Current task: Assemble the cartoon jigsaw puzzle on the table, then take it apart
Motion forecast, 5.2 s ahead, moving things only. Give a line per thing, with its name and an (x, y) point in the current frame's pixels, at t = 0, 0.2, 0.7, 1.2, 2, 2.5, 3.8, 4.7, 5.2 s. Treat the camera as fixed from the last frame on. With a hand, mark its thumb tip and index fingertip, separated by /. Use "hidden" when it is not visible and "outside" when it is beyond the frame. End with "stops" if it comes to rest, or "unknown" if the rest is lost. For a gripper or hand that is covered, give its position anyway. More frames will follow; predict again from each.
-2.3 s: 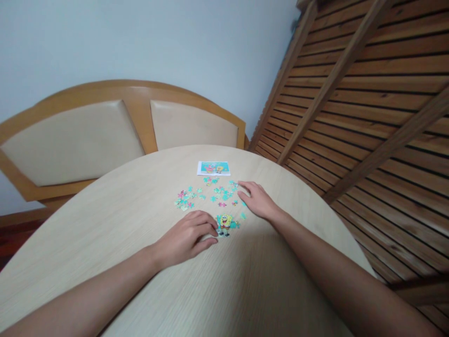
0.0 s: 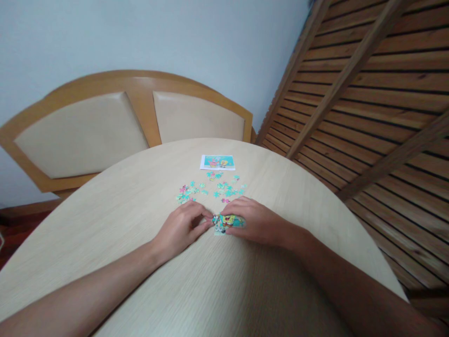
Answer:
left hand: (213, 222)/(213, 221) (213, 224)/(213, 224) (214, 225)/(213, 225) (211, 226)/(213, 226) (213, 234)/(218, 233) (215, 237)/(224, 234) (207, 220)/(208, 207) (210, 220)/(212, 203) (210, 219)/(212, 203)
right hand: (225, 230)/(220, 220) (222, 232)/(217, 222) (223, 232)/(215, 224) (225, 232)/(215, 226) (225, 227)/(218, 225) (240, 197)/(235, 189) (238, 198)/(234, 190) (211, 189)/(209, 181) (216, 183)/(213, 174)

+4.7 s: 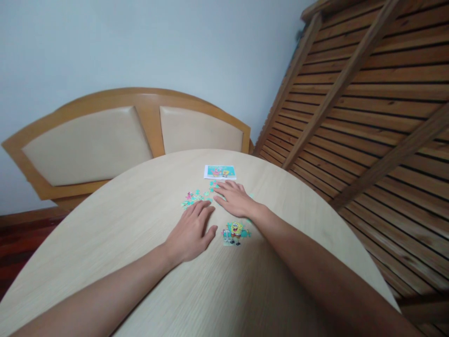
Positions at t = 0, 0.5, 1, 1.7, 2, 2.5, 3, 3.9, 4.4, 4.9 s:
teal and white puzzle piece: hidden (218, 182) (217, 201) (218, 224) (217, 225) (216, 225) (217, 224) (220, 225) (220, 225) (222, 223)
pink and teal puzzle piece: hidden hidden hidden hidden hidden hidden (241, 201) (241, 201) (243, 206) (239, 211)
left hand: (214, 226)/(216, 210) (214, 226)/(216, 210) (214, 225)/(214, 205) (218, 230)/(218, 222) (218, 226)/(221, 223) (217, 227)/(222, 221) (218, 226)/(222, 221) (217, 229)/(223, 224) (217, 229)/(223, 224) (222, 238)/(226, 231)
right hand: (214, 197)/(212, 190) (219, 192)/(216, 183) (219, 210)/(213, 197) (228, 240)/(221, 230) (226, 239)/(223, 230) (228, 236)/(228, 229) (249, 206)/(243, 200) (242, 213)/(236, 204) (245, 209)/(244, 207) (239, 215)/(239, 213)

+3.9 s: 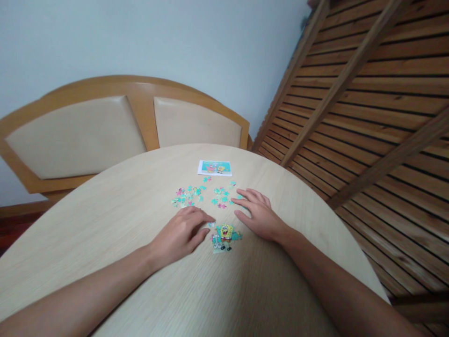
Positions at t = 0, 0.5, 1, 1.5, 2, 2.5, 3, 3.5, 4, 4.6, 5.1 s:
partly assembled SpongeBob puzzle: (226, 237) (226, 237) (226, 237) (226, 237) (226, 237) (225, 238) (224, 239) (224, 241) (224, 243) (225, 245) (224, 247)
pink and teal puzzle piece: (235, 200) (237, 204) (232, 210) (232, 209) (217, 225) (215, 231) (213, 233) (213, 235) (212, 238) stops
left hand: (208, 228)/(215, 223) (208, 229)/(215, 223) (212, 238)/(218, 230) (213, 242)/(220, 240) (213, 227)/(217, 223) (214, 228)/(217, 232) (213, 229)/(216, 232) (212, 230)/(214, 234) (213, 231)/(213, 236) (210, 227)/(216, 215) (210, 226)/(216, 215)
right hand: (236, 212)/(231, 201) (239, 207)/(239, 205) (233, 213)/(232, 212) (233, 213)/(232, 208) (217, 227)/(218, 226) (221, 251)/(219, 230) (219, 252)/(216, 232) (218, 255)/(216, 236) (219, 257)/(215, 240) (220, 256)/(214, 243) (220, 258)/(214, 244)

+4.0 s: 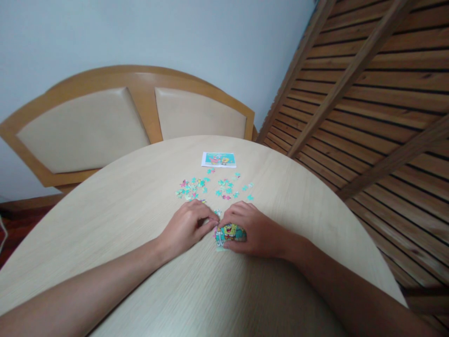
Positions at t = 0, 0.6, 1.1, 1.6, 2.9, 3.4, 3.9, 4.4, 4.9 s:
teal and white puzzle piece: (217, 213) (217, 213) (218, 215) (218, 215) (218, 221) stops
left hand: (218, 221)/(218, 227) (215, 218)/(221, 206) (215, 217)/(220, 206) (216, 216)/(222, 203) (215, 221)/(221, 206) (215, 225)/(222, 227) (213, 229)/(222, 225) (215, 229)/(221, 226) (216, 229)/(224, 224)
right hand: (224, 247)/(220, 230) (225, 246)/(219, 233) (225, 248)/(220, 234) (225, 248)/(219, 235) (228, 242)/(219, 233) (228, 243)/(218, 233) (228, 244)/(219, 233) (228, 243)/(220, 232) (234, 216)/(229, 210)

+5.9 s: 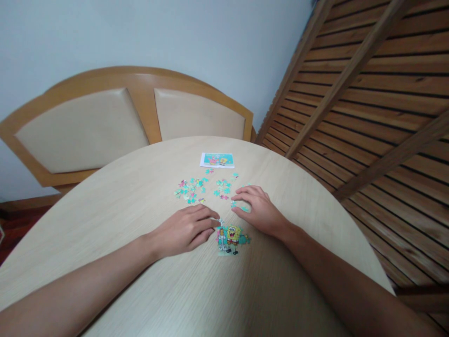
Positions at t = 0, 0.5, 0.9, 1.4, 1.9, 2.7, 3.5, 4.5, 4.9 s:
teal puzzle piece with white lettering: (234, 204) (230, 207) (226, 218) (224, 219) (224, 219) (224, 221) (225, 222) hidden hidden
pale teal puzzle piece: (247, 185) (247, 185) (247, 185) (247, 185) (247, 185) (247, 185) (250, 189) (235, 201) (227, 215)
right hand: (234, 209)/(231, 200) (231, 207)/(229, 205) (227, 217)/(225, 217) (225, 219)/(225, 219) (225, 219)/(225, 220) (225, 223)/(225, 222) (253, 193)/(249, 191) (237, 201)/(234, 192) (229, 213)/(222, 201)

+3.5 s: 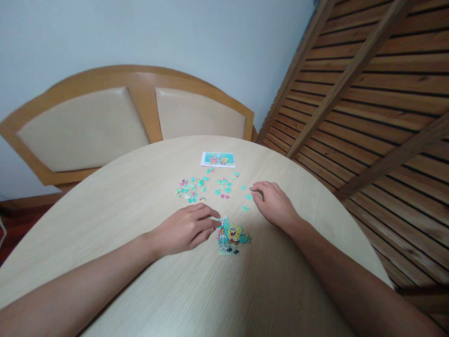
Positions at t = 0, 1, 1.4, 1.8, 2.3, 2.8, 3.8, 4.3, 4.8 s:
pale teal puzzle piece: (251, 188) (236, 200) (227, 214) (226, 216) (225, 216) (226, 217) stops
turquoise puzzle piece: hidden hidden hidden hidden hidden (195, 194) (196, 198) (211, 191) (209, 191)
left hand: (214, 229)/(223, 228) (213, 231)/(225, 228) (214, 232)/(226, 230) (215, 233)/(226, 230) (214, 233)/(226, 230) (214, 233)/(227, 230) (203, 205)/(204, 196) (208, 211)/(211, 200) (203, 205)/(200, 191)
right hand: (254, 192)/(250, 191) (238, 201)/(235, 192) (230, 212)/(223, 200) (228, 214)/(221, 205) (229, 213)/(222, 206) (229, 214)/(222, 207) (223, 238)/(222, 218) stops

